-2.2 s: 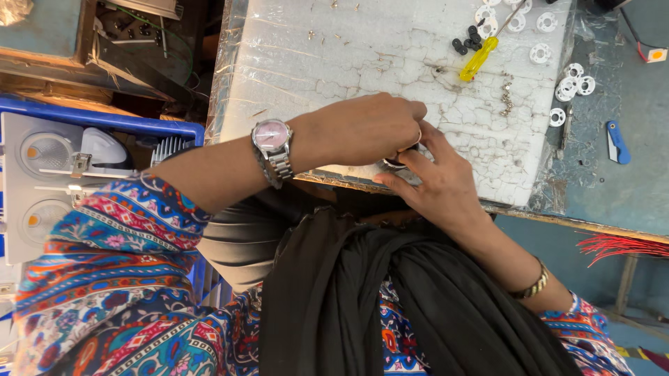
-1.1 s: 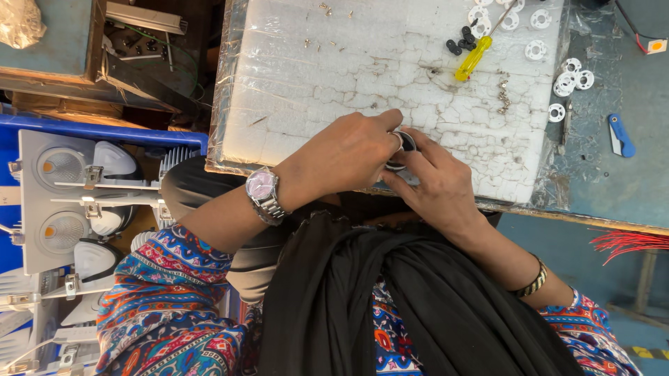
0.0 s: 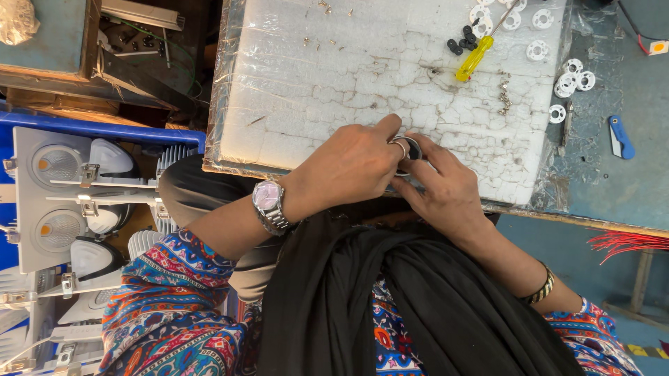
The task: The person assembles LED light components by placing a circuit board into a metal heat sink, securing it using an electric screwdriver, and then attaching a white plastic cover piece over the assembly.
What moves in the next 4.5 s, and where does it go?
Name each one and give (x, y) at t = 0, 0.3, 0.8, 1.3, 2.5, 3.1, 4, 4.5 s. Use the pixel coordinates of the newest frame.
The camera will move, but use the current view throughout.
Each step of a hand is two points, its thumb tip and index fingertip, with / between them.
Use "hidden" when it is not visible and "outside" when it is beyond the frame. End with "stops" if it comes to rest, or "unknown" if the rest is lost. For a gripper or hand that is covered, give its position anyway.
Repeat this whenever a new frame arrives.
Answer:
black finned heat sink with LED and wire: (406, 154) (406, 154) (403, 159) (397, 157) (394, 158) (394, 157) (433, 179) (412, 181)
left hand: (390, 166)/(393, 151) (396, 158)/(394, 151) (380, 175)/(405, 145) (397, 184)/(398, 140) (386, 179)/(388, 144) (386, 183)/(400, 129) (374, 173)/(392, 169) (376, 138)/(396, 158)
right hand: (396, 179)/(404, 161) (397, 181)/(402, 153) (406, 180)/(413, 163) (408, 181)/(408, 158) (403, 179)/(405, 154) (400, 180)/(403, 155) (412, 193)/(446, 174) (386, 196)/(423, 191)

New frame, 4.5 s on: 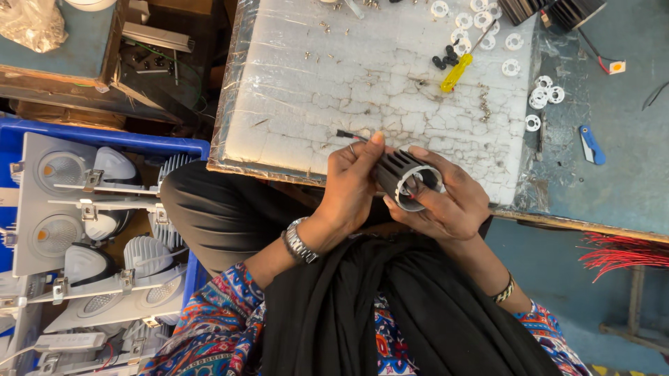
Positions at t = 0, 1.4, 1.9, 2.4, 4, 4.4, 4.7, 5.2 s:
black finned heat sink with LED and wire: (406, 179) (381, 150) (385, 164) (381, 160) stops
left hand: (373, 140)/(391, 159) (337, 97)/(324, 108) (375, 194)/(379, 155) (379, 198)/(370, 162) (393, 184)/(374, 164) stops
right hand: (382, 191)/(416, 185) (366, 168)/(385, 148) (365, 174)/(384, 150) (372, 178)/(401, 143) unknown

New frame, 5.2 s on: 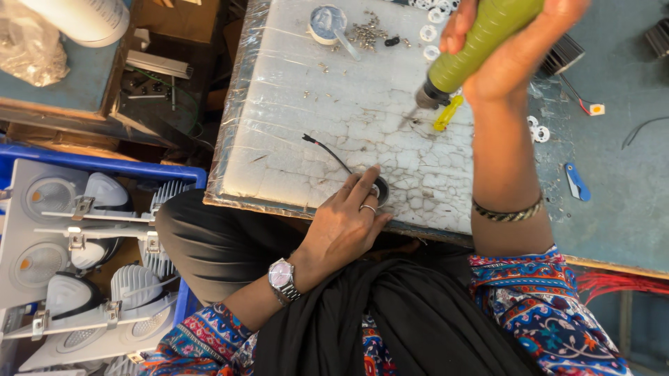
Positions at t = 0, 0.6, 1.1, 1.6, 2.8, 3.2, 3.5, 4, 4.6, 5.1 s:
green electric screwdriver: (486, 37) (618, 88) (631, 66) (624, 69) (531, 173) (520, 177) (520, 176) (510, 152) (496, 142) (495, 144)
left hand: (385, 217)/(371, 195) (382, 216)/(369, 195) (382, 217)/(365, 198) (380, 218)/(367, 195) (380, 208)/(369, 198) (380, 207)/(369, 199) (385, 208)/(366, 199) (366, 203)/(363, 197) stops
right hand: (585, 1)/(487, 23) (661, 144)/(555, 93) outside/(618, 47) outside/(623, 50) (621, 167)/(605, 176) (618, 181)/(595, 184) (623, 169)/(593, 175) (606, 170)/(544, 147) (612, 174)/(536, 93) (615, 188)/(528, 103)

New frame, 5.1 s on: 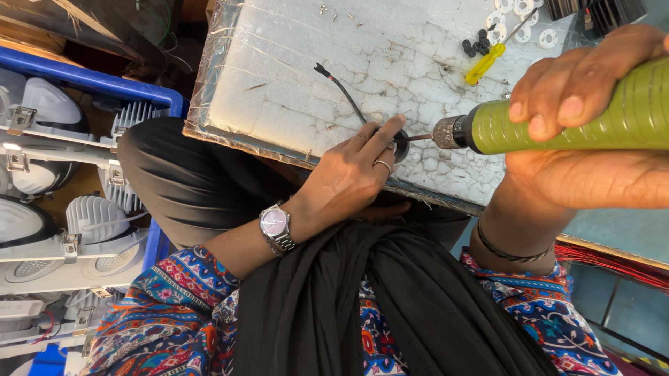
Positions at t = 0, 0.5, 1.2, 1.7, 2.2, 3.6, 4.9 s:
black finned heat sink with LED and wire: (393, 145) (391, 144) (391, 145) (384, 144) (419, 153) (415, 155) (409, 160)
green electric screwdriver: (565, 117) (563, 103) (573, 104) outside outside (625, 171) (611, 157)
left hand: (378, 166)/(376, 157) (378, 164)/(380, 151) (382, 163)/(378, 157) (385, 165)/(381, 150) (428, 180)/(425, 155) (412, 172)/(413, 165) (407, 188)/(428, 125)
right hand: outside/(631, 68) outside/(624, 41) outside/(573, 54) outside outside outside outside

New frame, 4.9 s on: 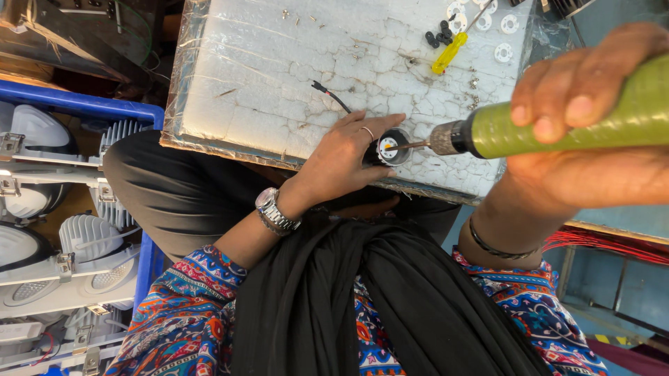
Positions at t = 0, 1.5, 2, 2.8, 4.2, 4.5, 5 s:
black finned heat sink with LED and wire: (388, 148) (387, 148) (387, 147) (386, 151) (392, 163) (383, 148) (383, 148)
green electric screwdriver: (565, 121) (571, 123) (559, 96) (550, 107) hidden hidden hidden
left hand: (389, 176)/(403, 113) (389, 171)/(400, 121) (389, 170)/(400, 120) (385, 174)/(400, 125) (394, 183)/(405, 139) (387, 170)/(386, 123) (387, 167)/(387, 123)
right hand: outside/(621, 90) outside/(649, 61) outside/(620, 24) outside/(590, 47) unknown

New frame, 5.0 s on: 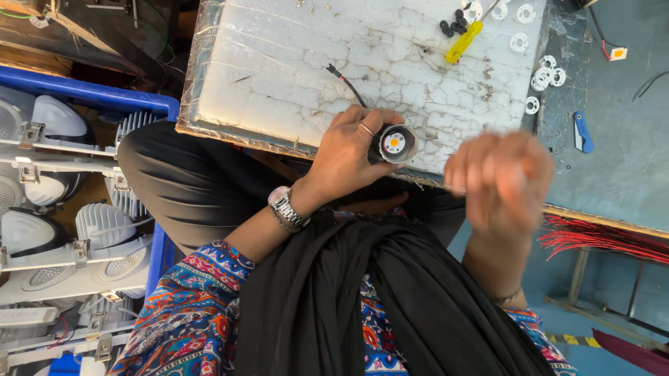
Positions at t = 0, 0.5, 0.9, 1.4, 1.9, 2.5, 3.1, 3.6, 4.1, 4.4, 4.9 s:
black finned heat sink with LED and wire: (392, 144) (393, 147) (393, 148) (394, 149) (391, 148) (394, 142) (393, 143) (397, 151) (366, 140) (381, 123) (385, 129)
left hand: (396, 163)/(396, 119) (397, 164)/(400, 120) (397, 164)/(400, 120) (398, 166)/(401, 120) (395, 167)/(397, 122) (395, 166)/(399, 113) (390, 164)/(396, 112) (387, 169)/(409, 127) (365, 160)/(365, 110) (391, 148)/(371, 99) (388, 149)/(386, 103)
right hand: (506, 180)/(494, 179) outside/(475, 356) outside/(455, 351) outside/(463, 361) outside (400, 156)/(398, 135) (384, 161)/(397, 131) (408, 180)/(444, 119) (488, 143)/(476, 150) (484, 143)/(472, 151) (476, 146)/(480, 170)

